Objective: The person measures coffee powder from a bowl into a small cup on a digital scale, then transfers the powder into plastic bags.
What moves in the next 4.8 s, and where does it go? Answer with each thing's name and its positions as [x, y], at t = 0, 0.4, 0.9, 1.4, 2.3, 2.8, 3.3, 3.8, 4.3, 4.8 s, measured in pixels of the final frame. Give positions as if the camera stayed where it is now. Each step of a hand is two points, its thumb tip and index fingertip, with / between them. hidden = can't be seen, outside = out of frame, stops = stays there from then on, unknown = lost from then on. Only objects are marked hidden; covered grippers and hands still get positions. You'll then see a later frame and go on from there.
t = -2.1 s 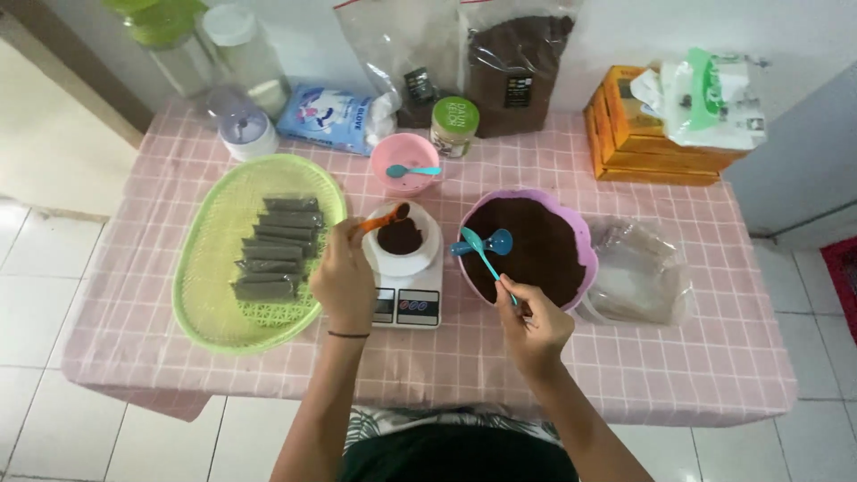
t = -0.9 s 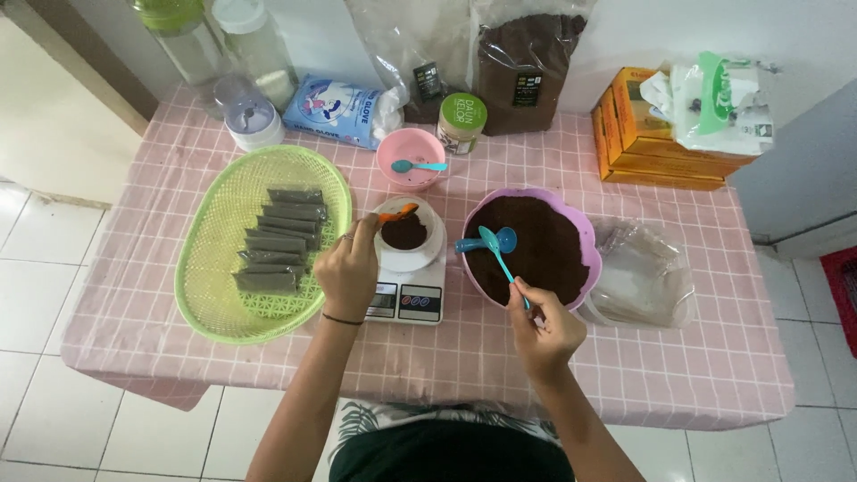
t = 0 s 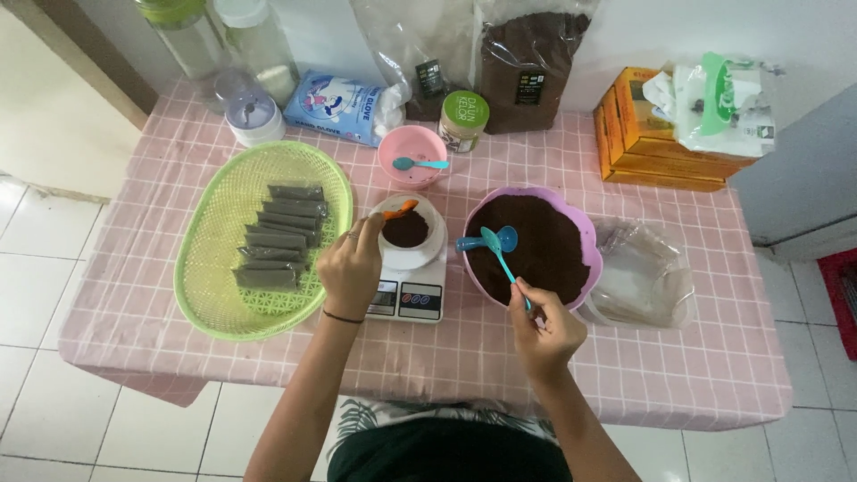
orange measuring spoon: [396, 212] [397, 210] [422, 209] [533, 226] [537, 235] [533, 238] [530, 232] [531, 228] [531, 230] [500, 254]
teal plastic spoon: [503, 264] [505, 263] [516, 261] [573, 258] [579, 266] [574, 267] [567, 272] [554, 274] [554, 276] [542, 284]
left hand: [380, 218]/[379, 220] [380, 217]/[379, 219] [392, 214]/[390, 212] [502, 235]/[520, 230] [510, 233]/[526, 231] [506, 239]/[525, 235] [498, 231]/[504, 228] [504, 235]/[507, 232] [497, 231]/[503, 229] [488, 244]/[492, 233]
right hand: [517, 284]/[519, 287] [518, 285]/[520, 288] [530, 284]/[530, 285] [582, 292]/[580, 293] [587, 290]/[590, 291] [592, 297]/[587, 298] [583, 298]/[582, 300] [574, 300]/[574, 300] [573, 303]/[576, 308] [551, 295]/[553, 293]

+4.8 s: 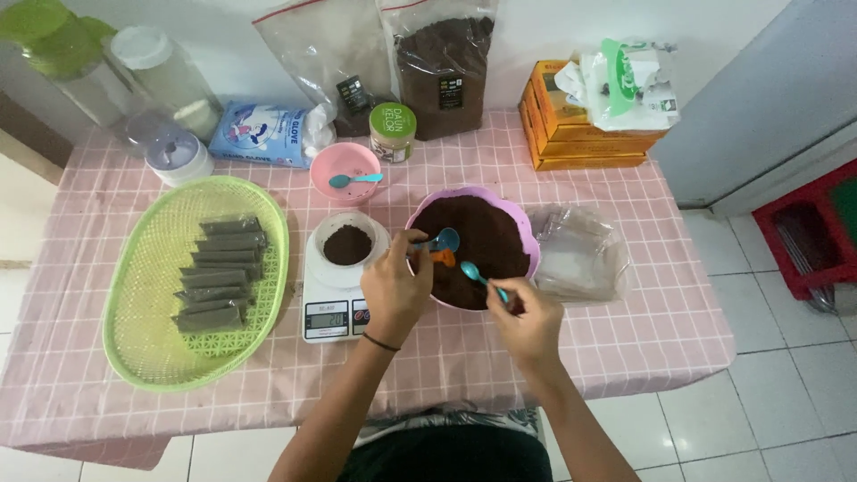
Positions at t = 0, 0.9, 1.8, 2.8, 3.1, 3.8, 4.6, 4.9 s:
teal plastic spoon: [483, 280] [467, 276] hidden [461, 287] stops
small clear plastic bag: hidden hidden hidden [585, 269] [619, 270] [469, 277] [395, 304] [384, 303]
left hand: [422, 250]/[422, 238] [385, 276]/[386, 251] [519, 274]/[526, 265] [561, 277]/[573, 258] [580, 267]/[581, 252] [408, 272]/[415, 267] [407, 311]/[395, 281] [395, 326]/[392, 271]
right hand: [490, 289]/[490, 287] [474, 280]/[464, 281] [550, 256]/[544, 246] [589, 260]/[612, 273] [633, 241]/[674, 265] [525, 256]/[521, 271] [407, 297]/[419, 311] [382, 305]/[395, 319]

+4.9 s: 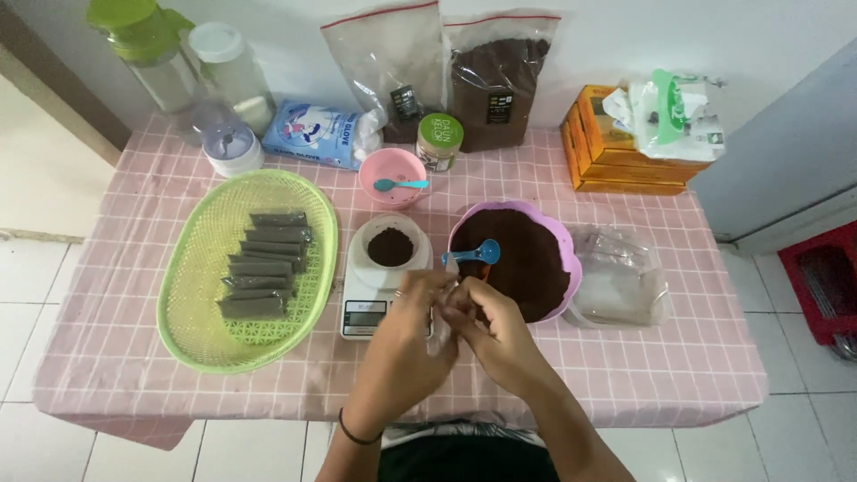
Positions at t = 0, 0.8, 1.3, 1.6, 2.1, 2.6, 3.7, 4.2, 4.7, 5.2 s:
teal plastic spoon: [500, 297] [500, 297] [500, 297] [500, 297] [500, 297] [500, 297] [500, 297] [502, 296] [536, 268] [445, 255]
small clear plastic bag: [443, 305] [435, 297] [425, 286] [421, 292] [430, 287] [426, 275] [415, 303] [413, 301] [361, 291] [346, 309]
left hand: [452, 329]/[455, 274] [418, 305]/[423, 311] [401, 298]/[409, 313] [395, 312]/[389, 322] [423, 295]/[403, 328] [411, 290]/[400, 308] [439, 319]/[429, 275] [445, 317]/[406, 252] [394, 294]/[343, 248] [332, 294]/[318, 255]
right hand: [441, 307]/[449, 322] [462, 320]/[454, 297] [428, 303]/[451, 321] [439, 310]/[459, 320] [444, 305]/[470, 323] [446, 285]/[475, 316] [520, 259]/[513, 294] [507, 300]/[501, 294] [552, 271]/[550, 267] [460, 265]/[468, 264]

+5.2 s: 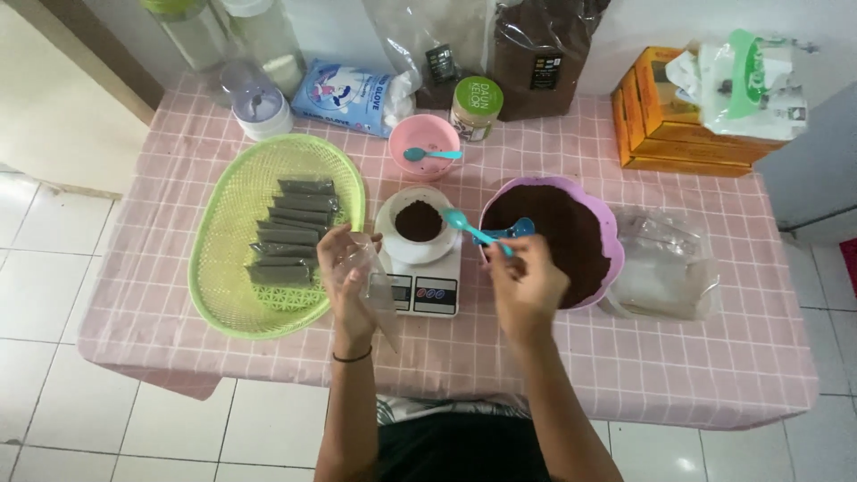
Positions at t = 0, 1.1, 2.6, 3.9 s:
teal plastic spoon: [477, 232] [434, 234] [466, 224] [440, 232]
small clear plastic bag: [372, 284] [382, 280] [391, 259] [388, 271]
left hand: [359, 269]/[346, 226] [375, 257]/[368, 221] [410, 246]/[360, 213] [401, 252]/[364, 221]
right hand: [494, 245]/[503, 244] [441, 239]/[445, 243] [486, 241]/[493, 244] [452, 240]/[455, 241]

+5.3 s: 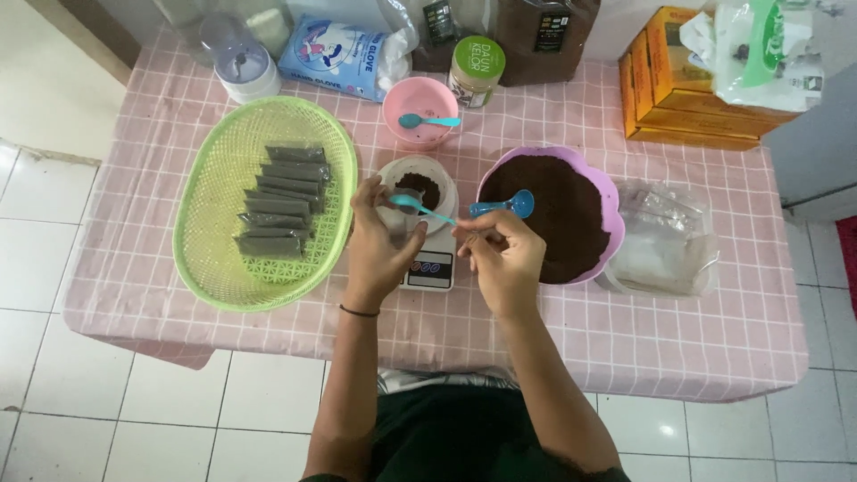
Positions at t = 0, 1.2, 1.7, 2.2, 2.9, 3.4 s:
teal plastic spoon: [426, 210] [434, 202] [443, 211] [447, 196] [433, 209] [436, 203]
small clear plastic bag: [398, 225] [369, 230] [406, 207] [398, 211] [380, 233] [381, 233]
left hand: [424, 224]/[373, 178] [388, 216]/[345, 181] [431, 217]/[382, 171] [421, 216]/[376, 173] [395, 225]/[347, 192] [388, 235]/[368, 193]
right hand: [456, 225]/[459, 227] [448, 214]/[452, 216] [464, 223]/[473, 226] [465, 225]/[471, 233] [440, 214]/[443, 221] [454, 208]/[461, 217]

